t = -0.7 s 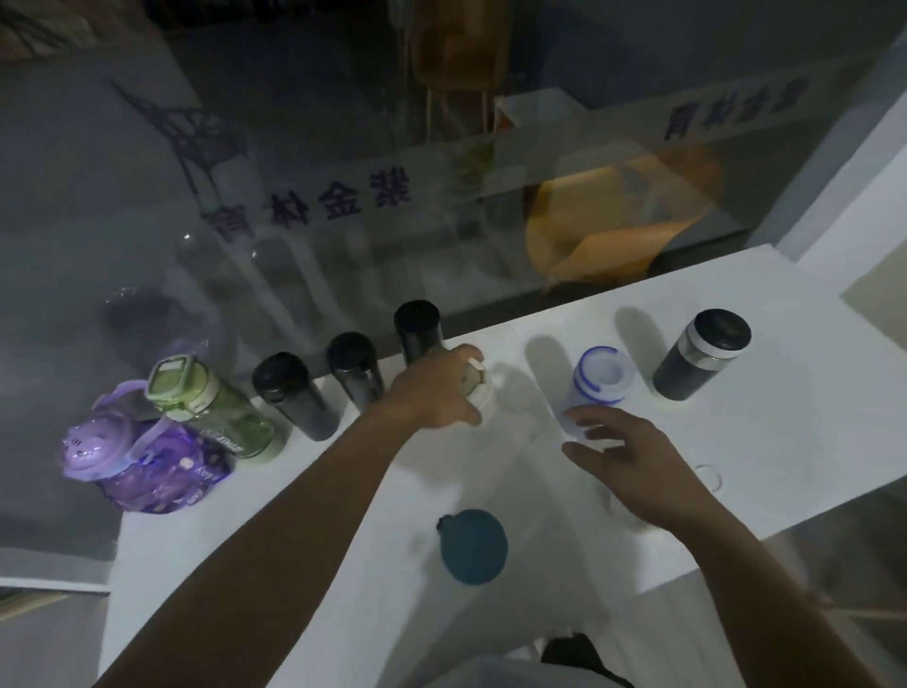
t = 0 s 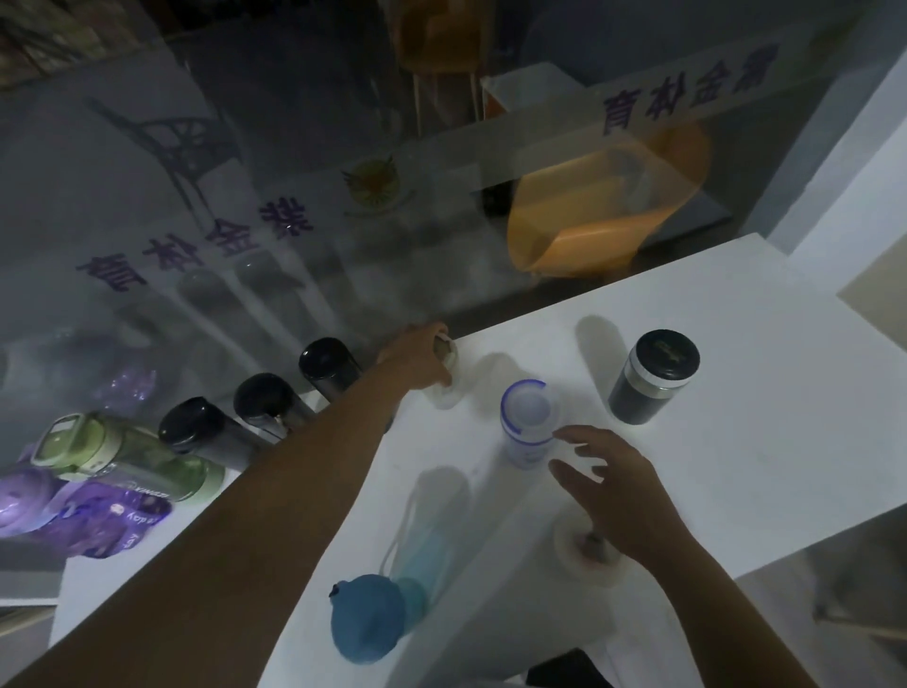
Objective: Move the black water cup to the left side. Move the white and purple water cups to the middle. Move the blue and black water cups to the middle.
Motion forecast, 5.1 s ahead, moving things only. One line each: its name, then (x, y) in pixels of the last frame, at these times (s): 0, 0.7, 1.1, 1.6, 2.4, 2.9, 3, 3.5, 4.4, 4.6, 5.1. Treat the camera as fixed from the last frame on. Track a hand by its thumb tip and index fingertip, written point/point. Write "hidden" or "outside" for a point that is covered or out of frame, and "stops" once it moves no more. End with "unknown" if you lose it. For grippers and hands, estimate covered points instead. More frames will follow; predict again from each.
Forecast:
lavender cup with blue-rimmed lid: (529, 423) (530, 423) (523, 423) (519, 370) (492, 353) stops
teal blue bottle: (380, 611) (380, 611) (380, 611) (380, 611) (389, 608) (394, 578) (406, 561) (491, 504) (581, 331) (571, 335) (563, 337)
black cup with silver band: (653, 376) (653, 376) (653, 376) (653, 376) (653, 376) (653, 376) (653, 376) (647, 377) (685, 387) stops
left hand: (454, 388)/(449, 335) (441, 388)/(445, 339) (452, 383)/(442, 320) (410, 526)/(396, 482) (394, 661)/(368, 566) (402, 630)/(379, 544) (416, 611)/(391, 528) (494, 546)/(477, 465) (600, 330)/(594, 293) (590, 327)/(595, 297) (585, 310)/(591, 298)
right hand: (554, 468)/(556, 436) (524, 449)/(535, 389) (515, 446)/(519, 376) (507, 379)/(502, 322) (483, 365)/(480, 307) (512, 366)/(513, 318) (549, 360)/(559, 316) (652, 406)/(654, 342) (719, 396)/(705, 339) (720, 396)/(705, 339) (710, 405)/(692, 344)

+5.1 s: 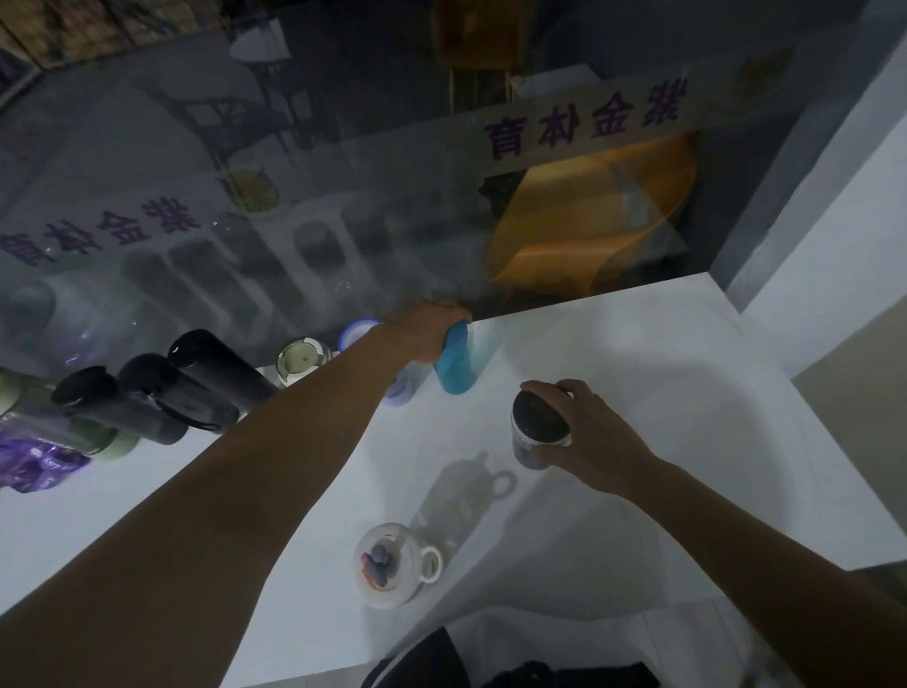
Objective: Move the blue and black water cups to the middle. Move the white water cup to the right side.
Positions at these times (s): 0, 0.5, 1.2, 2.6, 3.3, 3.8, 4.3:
black cup with silver band: (539, 427) (540, 423) (521, 323) stops
white cup with ring handle: (388, 565) (388, 565) (399, 556) (394, 560) (622, 361) (608, 326) (607, 327)
left hand: (449, 335)/(464, 322) (450, 361)/(465, 297) (415, 582)/(397, 495) (351, 598)/(353, 547) (458, 562)/(439, 501) (482, 581)/(463, 512) (482, 585)/(465, 515)
right hand: (528, 450)/(530, 384) (528, 436)/(530, 377) (507, 330)/(509, 280) (374, 615)/(367, 533) (610, 373)/(618, 319) (598, 335)/(600, 295) (595, 337)/(595, 293)

